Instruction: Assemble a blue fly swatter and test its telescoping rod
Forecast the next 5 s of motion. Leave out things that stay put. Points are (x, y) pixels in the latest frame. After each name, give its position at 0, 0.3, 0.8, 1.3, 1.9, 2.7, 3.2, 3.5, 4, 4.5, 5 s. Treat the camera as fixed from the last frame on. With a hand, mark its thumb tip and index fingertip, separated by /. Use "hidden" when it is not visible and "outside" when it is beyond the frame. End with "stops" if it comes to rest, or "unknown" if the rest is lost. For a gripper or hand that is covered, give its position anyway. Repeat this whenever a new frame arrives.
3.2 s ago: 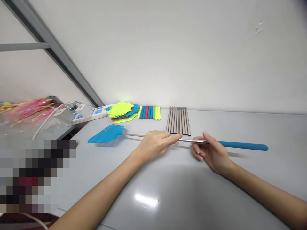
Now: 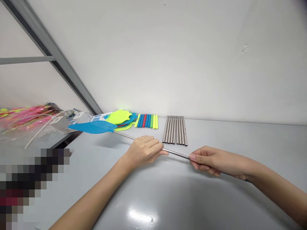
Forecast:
blue fly swatter with telescoping metal rod: (171, 152) (179, 160) (183, 161) (181, 159) (181, 159) (179, 160) (177, 161) stops
left hand: (167, 153)/(157, 151) (175, 161)/(174, 159) (175, 161)/(178, 163) (177, 159)/(173, 161) (179, 161)/(173, 162) (177, 163)/(175, 167) (171, 155)/(174, 160) (171, 156)/(177, 160) (171, 158)/(176, 163) (172, 159)/(177, 161) (174, 161)/(184, 166)
right hand: (191, 158)/(200, 171) (189, 162)/(191, 173) (187, 162)/(187, 174) (187, 161)/(189, 174) (188, 161)/(200, 172) (188, 164)/(198, 173) stops

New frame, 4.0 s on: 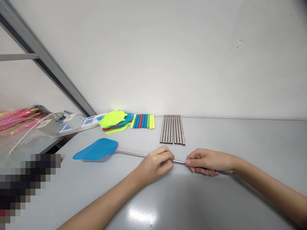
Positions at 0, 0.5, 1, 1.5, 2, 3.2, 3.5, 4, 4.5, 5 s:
left hand: (168, 160)/(174, 164) (170, 160)/(175, 162) (172, 162)/(182, 167) (174, 161)/(180, 164) (180, 167)/(179, 157) (170, 166)/(173, 164) (170, 166)/(172, 165) (171, 165)/(171, 167) stops

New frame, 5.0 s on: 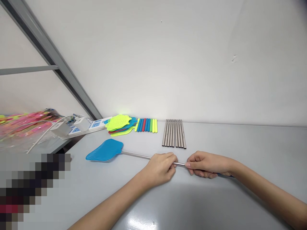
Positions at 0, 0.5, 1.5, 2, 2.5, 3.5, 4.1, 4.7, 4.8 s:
blue fly swatter with telescoping metal rod: (178, 164) (178, 164) (179, 163) (178, 163) (181, 164) (178, 161) (176, 158) stops
left hand: (172, 165)/(174, 168) (170, 164)/(174, 168) (177, 167)/(176, 168) (181, 166)/(173, 168) (180, 164)/(174, 169) (175, 162)/(168, 165) (172, 157)/(165, 161) stops
right hand: (187, 165)/(194, 175) (187, 165)/(193, 175) (187, 164)/(193, 174) (187, 165)/(194, 175) (187, 165)/(196, 174) (186, 163)/(196, 172) (186, 161)/(196, 170) (189, 161)/(188, 170) (189, 161)/(188, 170)

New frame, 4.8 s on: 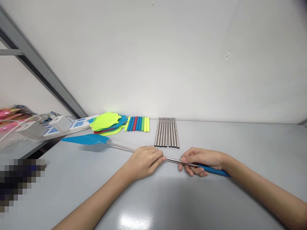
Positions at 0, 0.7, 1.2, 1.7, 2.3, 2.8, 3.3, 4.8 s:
blue fly swatter with telescoping metal rod: (170, 159) (170, 160) (169, 162) (167, 162) (167, 162) (169, 165) (172, 169) (172, 168)
left hand: (165, 159)/(159, 162) (166, 156)/(165, 159) (164, 155)/(165, 158) (163, 155)/(162, 161) (159, 155)/(161, 157) (161, 163)/(167, 167) (165, 167)/(173, 171) (165, 168)/(172, 172)
right hand: (183, 162)/(182, 172) (183, 163)/(183, 173) (183, 161)/(179, 167) (181, 161)/(181, 164) (180, 161)/(181, 159) (181, 164)/(181, 161) (183, 167)/(181, 167) (185, 166)/(184, 166)

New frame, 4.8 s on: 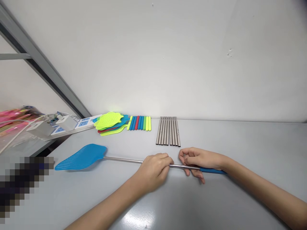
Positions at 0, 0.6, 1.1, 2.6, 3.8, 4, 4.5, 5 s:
left hand: (166, 165)/(172, 169) (168, 166)/(173, 169) (174, 165)/(167, 169) (168, 163)/(160, 169) (167, 162)/(160, 166) (171, 166)/(165, 170) (170, 168)/(169, 173) (167, 165)/(164, 169)
right hand: (185, 163)/(184, 164) (183, 159)/(182, 161) (181, 166)/(187, 174) (181, 165)/(192, 174) (186, 165)/(187, 175) (185, 167)/(187, 176) (178, 168)/(189, 175) (174, 164)/(185, 175)

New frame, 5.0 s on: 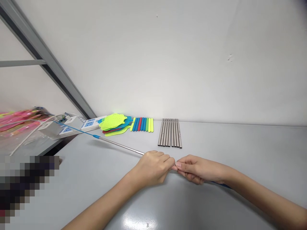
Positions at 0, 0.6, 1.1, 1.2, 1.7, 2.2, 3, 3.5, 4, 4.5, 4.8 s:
blue fly swatter with telescoping metal rod: (175, 165) (174, 166) (174, 166) (174, 165) (173, 167) (172, 164) (177, 164) (178, 167) (179, 169) (178, 174) (177, 173)
left hand: (169, 165)/(166, 169) (170, 167)/(166, 171) (171, 166)/(165, 169) (171, 166)/(165, 169) (170, 167)/(162, 170) (167, 164)/(160, 167) (173, 166)/(170, 166) (171, 168)/(167, 172) (172, 168)/(170, 173) (179, 177)/(171, 179) (174, 176)/(171, 180)
right hand: (176, 164)/(186, 175) (176, 166)/(186, 176) (177, 168)/(190, 177) (176, 169)/(190, 177) (177, 170)/(191, 177) (181, 169)/(194, 175) (190, 171)/(195, 181) (190, 171)/(198, 182) (188, 173)/(198, 186) (181, 172)/(188, 188) (179, 174)/(195, 186)

